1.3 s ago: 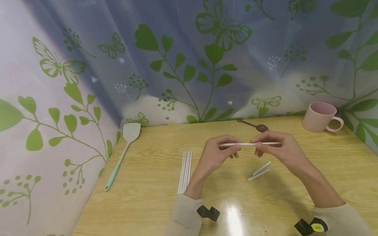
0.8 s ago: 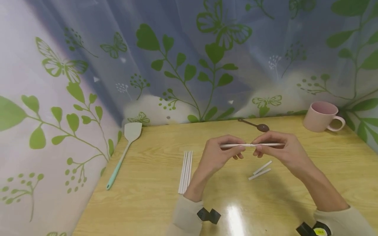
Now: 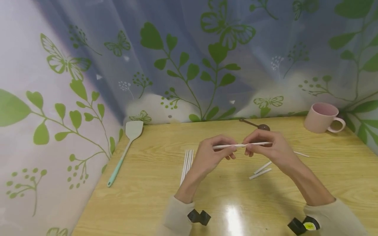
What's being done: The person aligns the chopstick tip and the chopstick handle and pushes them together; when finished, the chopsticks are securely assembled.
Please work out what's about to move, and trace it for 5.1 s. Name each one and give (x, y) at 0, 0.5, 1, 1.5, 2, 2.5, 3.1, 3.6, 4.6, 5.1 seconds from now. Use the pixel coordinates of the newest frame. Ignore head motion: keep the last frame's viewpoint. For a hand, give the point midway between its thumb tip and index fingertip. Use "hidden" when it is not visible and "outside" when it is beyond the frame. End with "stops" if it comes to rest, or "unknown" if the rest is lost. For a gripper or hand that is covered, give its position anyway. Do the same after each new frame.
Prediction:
white chopstick: (243, 146) (224, 147) (212, 167) (202, 172) (198, 167) (195, 167) stops
left hand: (234, 144) (206, 151) (201, 181) (196, 188) (196, 184) (197, 184) (197, 184) (200, 178) (247, 161) (259, 160)
right hand: (243, 143) (233, 142) (218, 150) (206, 150) (201, 148) (198, 148) (197, 149) (212, 148) (273, 150) (277, 147)

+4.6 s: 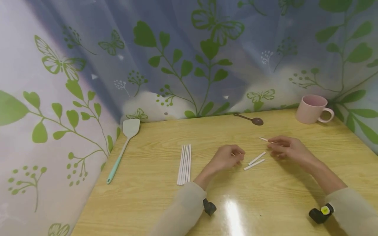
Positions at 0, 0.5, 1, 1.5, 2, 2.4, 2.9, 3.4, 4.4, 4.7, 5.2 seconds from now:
white chopstick handle: (257, 158) (257, 158) (259, 156) (256, 156) (248, 151) (237, 147) (212, 146) (202, 143) (203, 143) stops
white chopstick tip: (268, 140) (268, 140) (271, 144) (269, 148) (272, 145) (266, 141) (252, 137) (235, 136) (232, 139) stops
left hand: (241, 153) (253, 152) (254, 155) (250, 155) (242, 151) (233, 147) (215, 144) (209, 140) (211, 143) (213, 144) (214, 145)
right hand: (266, 142) (270, 139) (268, 143) (267, 146) (268, 146) (261, 143) (244, 136) (230, 135) (224, 140) (224, 142) (224, 143)

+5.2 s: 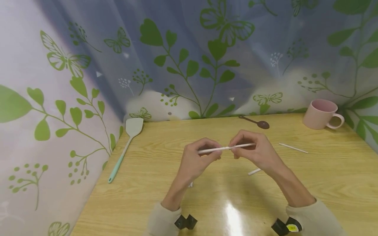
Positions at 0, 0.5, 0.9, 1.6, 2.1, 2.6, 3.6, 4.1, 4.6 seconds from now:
white chopstick handle: (213, 150) (213, 150) (210, 148) (207, 152) (202, 163) (201, 169) (197, 171) (195, 171) (195, 175)
white chopstick tip: (242, 146) (240, 145) (238, 143) (226, 137) (214, 143) (208, 148) (200, 153) (198, 156) (198, 156)
left hand: (220, 148) (220, 148) (216, 144) (201, 154) (199, 167) (199, 172) (198, 174) (197, 174) (200, 170)
right hand: (230, 147) (229, 146) (233, 141) (222, 132) (213, 136) (206, 141) (203, 143) (204, 144) (207, 149)

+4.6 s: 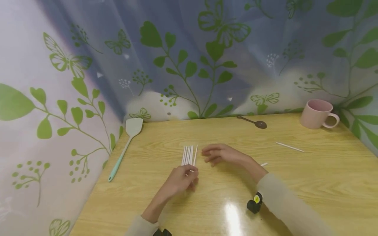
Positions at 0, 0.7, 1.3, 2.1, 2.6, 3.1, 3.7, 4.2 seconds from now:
white chopstick handle: (263, 165) (263, 165) (263, 165) (261, 167) (251, 163) (235, 160) (207, 155) (206, 155)
white chopstick tip: (290, 147) (290, 147) (290, 147) (284, 151) (285, 148) (273, 150) (258, 150) (244, 150)
left hand: (198, 168) (235, 154) (255, 163) (255, 166) (247, 161) (233, 159) (216, 155) (215, 154)
right hand: (206, 149) (257, 141) (283, 140) (281, 148) (279, 145) (267, 147) (250, 149) (236, 150)

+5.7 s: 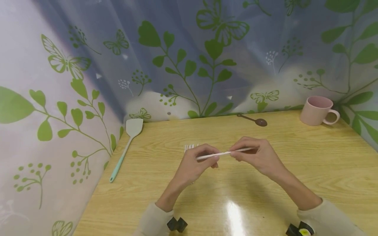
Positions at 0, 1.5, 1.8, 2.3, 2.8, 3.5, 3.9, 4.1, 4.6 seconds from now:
white chopstick handle: (211, 156) (212, 157) (210, 157) (208, 158) (205, 169) (203, 174) (200, 170) stops
white chopstick tip: (240, 150) (238, 152) (237, 152) (231, 141) (218, 147) (209, 152) (205, 151) (204, 151) (201, 152)
left hand: (218, 154) (220, 154) (218, 154) (201, 159) (201, 174) stops
right hand: (229, 151) (226, 153) (227, 151) (228, 140) (216, 141) (207, 146) (205, 145) (204, 145) (201, 143)

